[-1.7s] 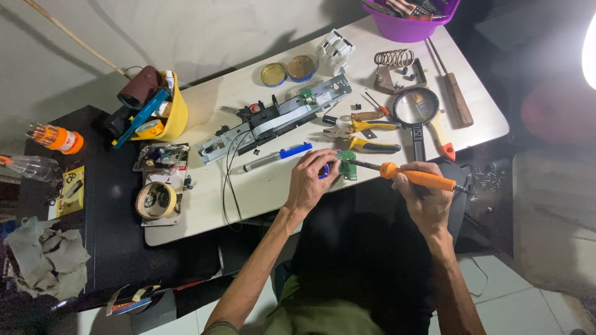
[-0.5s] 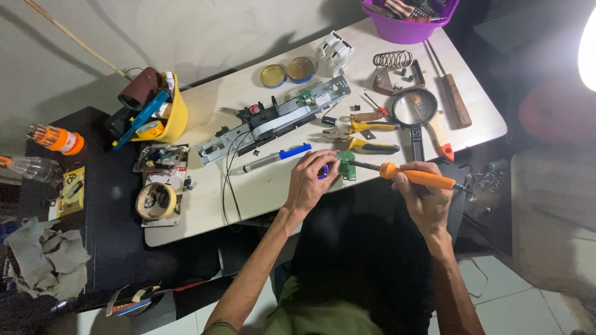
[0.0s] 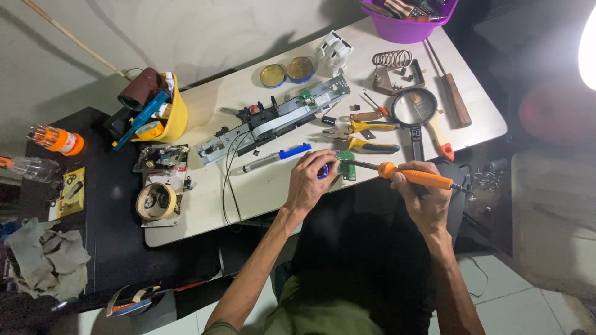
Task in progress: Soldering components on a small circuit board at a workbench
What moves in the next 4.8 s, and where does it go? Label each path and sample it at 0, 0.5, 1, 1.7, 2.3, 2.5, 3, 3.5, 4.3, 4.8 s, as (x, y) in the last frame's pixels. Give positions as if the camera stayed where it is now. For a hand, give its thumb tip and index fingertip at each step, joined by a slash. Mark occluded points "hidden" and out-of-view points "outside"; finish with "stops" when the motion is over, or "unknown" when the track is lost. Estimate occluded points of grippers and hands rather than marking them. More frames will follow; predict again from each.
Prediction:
orange soldering iron: (408, 176) (407, 175) (408, 175) (409, 176) (408, 176) (409, 176) (408, 175) (409, 176) (406, 176) (429, 139)
right hand: (396, 170)/(401, 164) (394, 170)/(400, 164) (396, 171)/(401, 164) (395, 171)/(400, 165) (395, 171)/(400, 165) (394, 171)/(400, 165) (394, 171)/(400, 165) (396, 171)/(401, 165) (391, 172)/(398, 166) (423, 134)/(423, 130)

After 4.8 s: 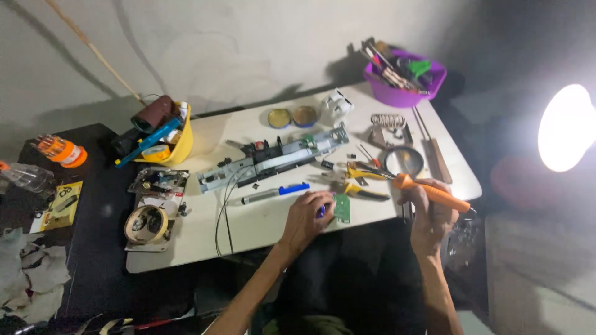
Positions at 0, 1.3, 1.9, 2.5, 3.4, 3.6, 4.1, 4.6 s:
orange soldering iron: (420, 189) (324, 111) (373, 165) (424, 211) (424, 214) (425, 214) (430, 228) (435, 232)
left hand: (336, 204)/(333, 202) (334, 202)/(333, 196) (333, 203)/(329, 201) (333, 202)/(330, 202) (336, 204)/(335, 202) (336, 204)/(334, 202) (343, 206)/(339, 205) (348, 209)/(344, 208)
right hand: (416, 184)/(415, 181) (318, 115)/(319, 108) (364, 161)/(369, 153) (426, 210)/(417, 202) (426, 212)/(418, 204) (427, 212)/(420, 205) (430, 227)/(425, 217) (434, 233)/(432, 224)

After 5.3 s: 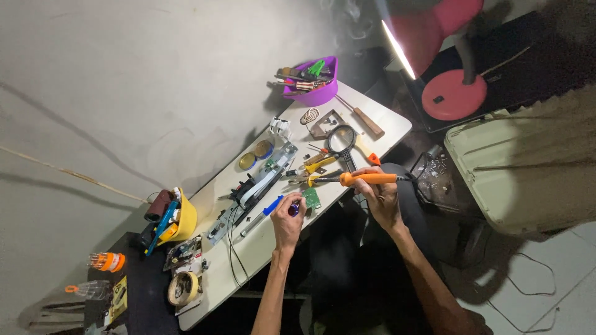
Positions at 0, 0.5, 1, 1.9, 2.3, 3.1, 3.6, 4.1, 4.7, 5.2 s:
orange soldering iron: (358, 179) (358, 179) (358, 179) (351, 181) (343, 168) stops
right hand: (357, 179)/(353, 175) (358, 179)/(353, 175) (357, 180)/(354, 176) (347, 180)/(345, 176) (340, 165)/(338, 166) stops

